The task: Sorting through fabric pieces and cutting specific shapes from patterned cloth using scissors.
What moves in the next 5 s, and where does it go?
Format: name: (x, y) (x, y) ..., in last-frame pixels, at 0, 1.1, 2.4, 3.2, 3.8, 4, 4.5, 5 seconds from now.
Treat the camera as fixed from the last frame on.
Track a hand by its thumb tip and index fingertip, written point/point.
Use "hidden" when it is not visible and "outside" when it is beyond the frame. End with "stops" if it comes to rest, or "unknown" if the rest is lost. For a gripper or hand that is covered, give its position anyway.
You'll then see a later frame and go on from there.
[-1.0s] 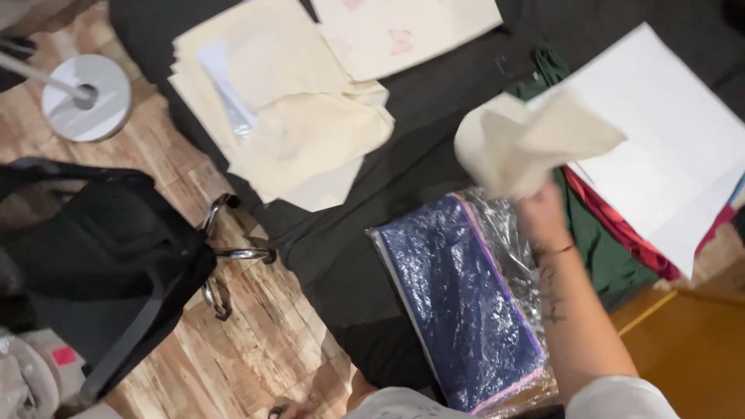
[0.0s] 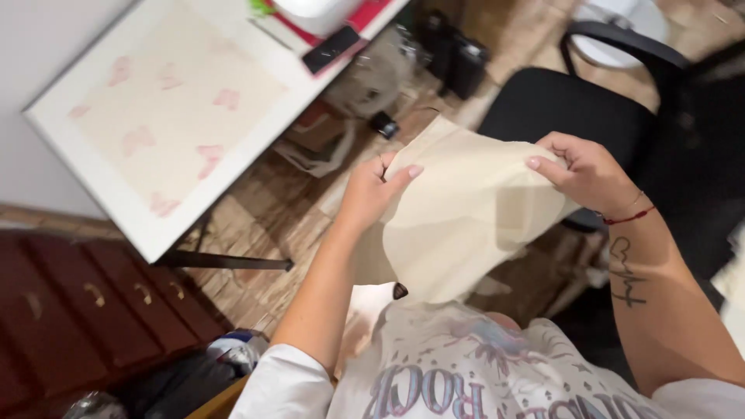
plain cream fabric sheet: (460, 215) (214, 48) outside outside (41, 55) (38, 60) (13, 74) (80, 35)
left hand: (418, 168)/(405, 178) outside/(94, 17) outside outside outside outside outside outside
right hand: (531, 159)/(537, 166) outside outside unknown

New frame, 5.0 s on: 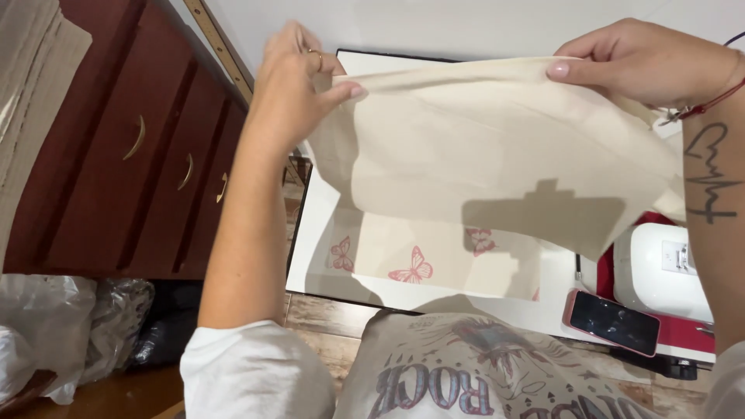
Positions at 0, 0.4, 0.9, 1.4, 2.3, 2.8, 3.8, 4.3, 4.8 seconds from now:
plain cream fabric sheet: (477, 151) (465, 145) (470, 147) (444, 189) (447, 195) (443, 200) stops
small purple thread snips: (707, 331) (707, 331) (707, 331) (707, 331) (707, 331) (707, 331) (707, 331) (661, 330) (621, 329)
left hand: (364, 90)/(344, 90) (353, 85)/(343, 83) (349, 172)/(354, 168) (346, 233)/(349, 225) (440, 238)/(439, 241) (461, 251)/(452, 253) (458, 258)/(451, 238) (452, 253)/(448, 255) (451, 256)/(449, 251)
right hand: (550, 68)/(550, 104) (594, 66)/(595, 86) (590, 198)/(571, 194) (501, 281)/(493, 266) (502, 278)/(494, 265) (504, 277)/(495, 264) (693, 335)/(682, 339) unknown

